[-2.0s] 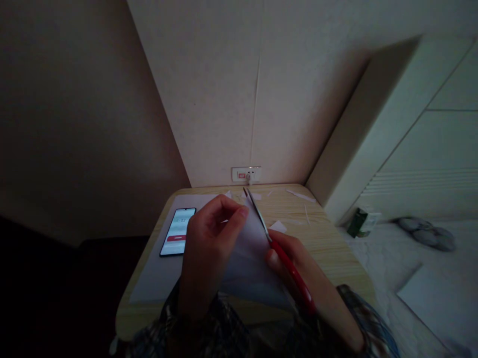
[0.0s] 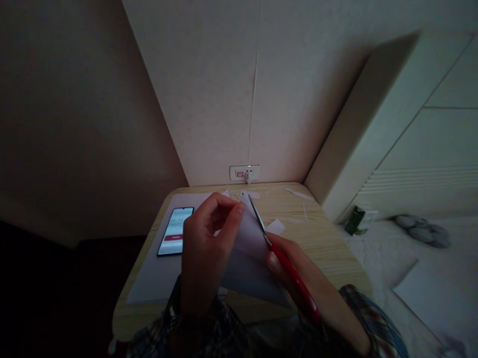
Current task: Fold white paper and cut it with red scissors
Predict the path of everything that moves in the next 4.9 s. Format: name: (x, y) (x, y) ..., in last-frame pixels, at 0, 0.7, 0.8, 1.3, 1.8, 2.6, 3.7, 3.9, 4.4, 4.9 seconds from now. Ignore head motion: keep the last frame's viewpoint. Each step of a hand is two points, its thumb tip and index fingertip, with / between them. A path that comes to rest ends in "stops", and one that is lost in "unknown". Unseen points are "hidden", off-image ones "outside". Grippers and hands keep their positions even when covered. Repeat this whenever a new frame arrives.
red-handled scissors: (275, 252) (275, 245) (275, 245) (276, 241) (286, 227) (286, 231) (275, 246) (275, 245) (288, 233) (284, 234)
left hand: (242, 205)/(242, 216) (247, 204)/(246, 215) (246, 205)/(245, 219) (247, 206)/(242, 221) (244, 206)/(241, 220) (250, 216)/(245, 212) (251, 214)/(247, 208) (251, 214)/(246, 209) (248, 212)/(244, 209) (253, 215)/(248, 211)
right hand: (256, 251)/(250, 265) (257, 247)/(274, 267) (257, 247)/(273, 266) (259, 241)/(276, 262) (278, 227)/(280, 247) (282, 232)/(275, 248) (260, 248)/(270, 265) (260, 249)/(274, 264) (273, 237)/(282, 250) (259, 245)/(272, 246)

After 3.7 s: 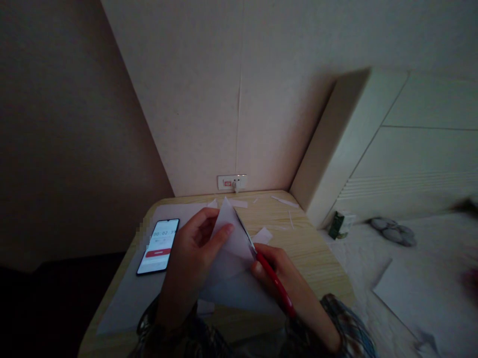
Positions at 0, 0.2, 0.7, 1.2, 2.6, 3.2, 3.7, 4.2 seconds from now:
red-handled scissors: (258, 257) (258, 256) (271, 243) (267, 244) (263, 258) (277, 254) (271, 250) (279, 258)
folded white paper triangle: (231, 266) (230, 267) (230, 265) (232, 261) (209, 232) (201, 231) (203, 227) (195, 224)
left hand: (235, 226)/(231, 220) (234, 226)/(230, 221) (232, 223)/(228, 221) (237, 226)/(232, 222) (215, 235)/(206, 221) (205, 231)/(195, 219) (209, 231)/(197, 220) (199, 225)/(187, 213)
right hand: (243, 259)/(255, 276) (243, 261)/(259, 275) (256, 247)/(267, 259) (243, 257)/(256, 257) (256, 268)/(253, 281) (256, 272)/(263, 274) (245, 262)/(257, 264) (270, 265)/(264, 276)

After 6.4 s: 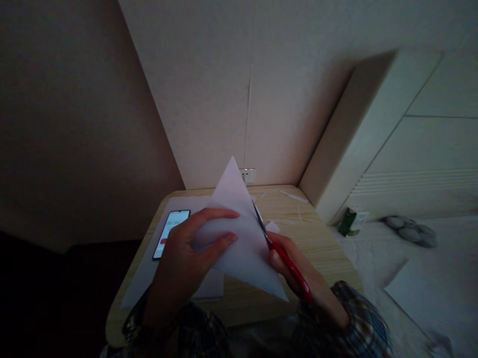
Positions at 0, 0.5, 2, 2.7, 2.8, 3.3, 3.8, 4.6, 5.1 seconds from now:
red-handled scissors: (272, 247) (273, 244) (276, 238) (276, 237) (276, 237) (276, 237) (281, 244) (280, 240) (280, 238)
folded white paper triangle: (236, 229) (235, 228) (243, 231) (244, 232) (244, 232) (244, 233) (247, 239) (250, 240) (251, 243)
left hand: (236, 229)/(237, 218) (235, 228)/(235, 215) (241, 234)/(243, 219) (244, 235)/(246, 222) (243, 234)/(245, 221) (244, 235)/(246, 221) (240, 232)/(249, 230) (240, 235)/(251, 229) (243, 240)/(254, 233)
right hand: (260, 250)/(255, 259) (260, 247)/(264, 268) (267, 239)/(264, 265) (266, 239)/(258, 259) (267, 239)/(262, 262) (270, 241)/(265, 266) (282, 252)/(250, 258) (279, 246)/(259, 263) (279, 243)/(250, 248)

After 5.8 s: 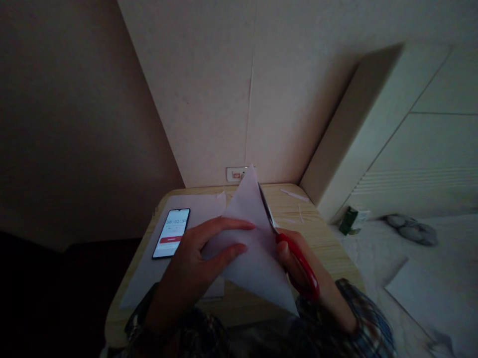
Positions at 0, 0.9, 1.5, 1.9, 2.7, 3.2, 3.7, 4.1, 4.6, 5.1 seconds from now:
red-handled scissors: (279, 238) (268, 250) (267, 250) (267, 251) (267, 249) (267, 250) (267, 251) (267, 251) (269, 247) (272, 257)
folded white paper triangle: (249, 244) (240, 267) (238, 269) (238, 270) (240, 270) (240, 269) (241, 270) (242, 272) (242, 279) (245, 277)
left hand: (242, 241)/(252, 228) (236, 234)/(246, 226) (233, 233)/(244, 226) (235, 236)/(244, 228) (241, 239)/(248, 233) (241, 238)/(248, 234) (242, 239)/(249, 235) (242, 240)/(249, 238) (245, 248)/(254, 244) (246, 246)/(254, 240)
right hand: (275, 240)/(260, 261) (260, 256)/(254, 274) (260, 254)/(257, 278) (262, 256)/(256, 272) (261, 253)/(254, 274) (260, 255)/(252, 273) (264, 256)/(251, 270) (264, 255)/(256, 279) (271, 254)/(252, 264) (269, 261)/(253, 270)

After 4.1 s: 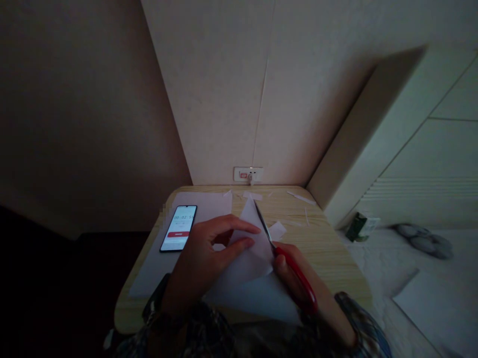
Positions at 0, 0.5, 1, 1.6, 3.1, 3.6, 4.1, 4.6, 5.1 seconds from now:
red-handled scissors: (276, 251) (278, 248) (280, 257) (278, 249) (275, 243) (277, 232) (281, 225) (280, 221) (291, 199)
folded white paper triangle: (251, 270) (251, 277) (254, 274) (253, 273) (252, 271) (240, 252) (240, 237) (247, 239) (246, 204)
left hand: (251, 239)/(258, 237) (254, 246)/(263, 244) (255, 244)/(263, 239) (255, 247)/(266, 242) (255, 242)/(264, 239) (241, 234)/(245, 224) (249, 246)/(247, 214) (249, 240)/(231, 188) (251, 223)/(247, 221)
right hand: (274, 254)/(263, 278) (281, 254)/(259, 263) (278, 260)/(260, 269) (271, 251)/(254, 245) (269, 246)/(270, 271) (277, 237)/(264, 249) (258, 236)/(269, 244) (256, 235)/(269, 239) (263, 204)/(269, 212)

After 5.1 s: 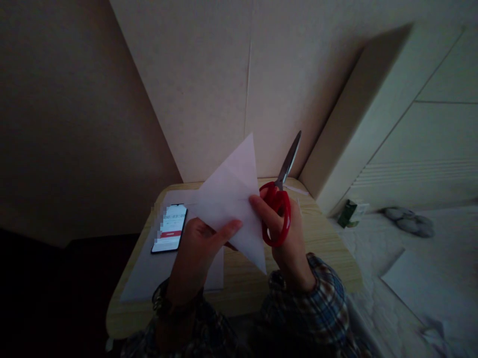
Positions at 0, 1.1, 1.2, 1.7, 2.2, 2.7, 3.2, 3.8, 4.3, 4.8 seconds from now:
red-handled scissors: (280, 190) (269, 212) (267, 214) (270, 216) (272, 221) (274, 223) (280, 227) (263, 239) (258, 245) (256, 242)
folded white paper triangle: (234, 198) (214, 180) (212, 179) (208, 179) (191, 173) (198, 177) (197, 181) (196, 184) (202, 185) (204, 189)
left hand: (240, 217)/(237, 216) (238, 220)/(232, 222) (238, 219)/(229, 224) (244, 224)/(236, 221) (238, 219)/(228, 223) (236, 215)/(224, 210) (236, 216)/(221, 204) (234, 215)/(219, 210) (237, 216)/(222, 206) (235, 214)/(223, 203)
right hand: (251, 196)/(257, 205) (241, 227)/(251, 230) (240, 228)/(251, 233) (240, 231)/(255, 236) (243, 236)/(255, 238) (245, 234)/(257, 243) (255, 236)/(266, 246) (261, 244)/(251, 254) (251, 252)/(253, 265) (249, 248)/(252, 265)

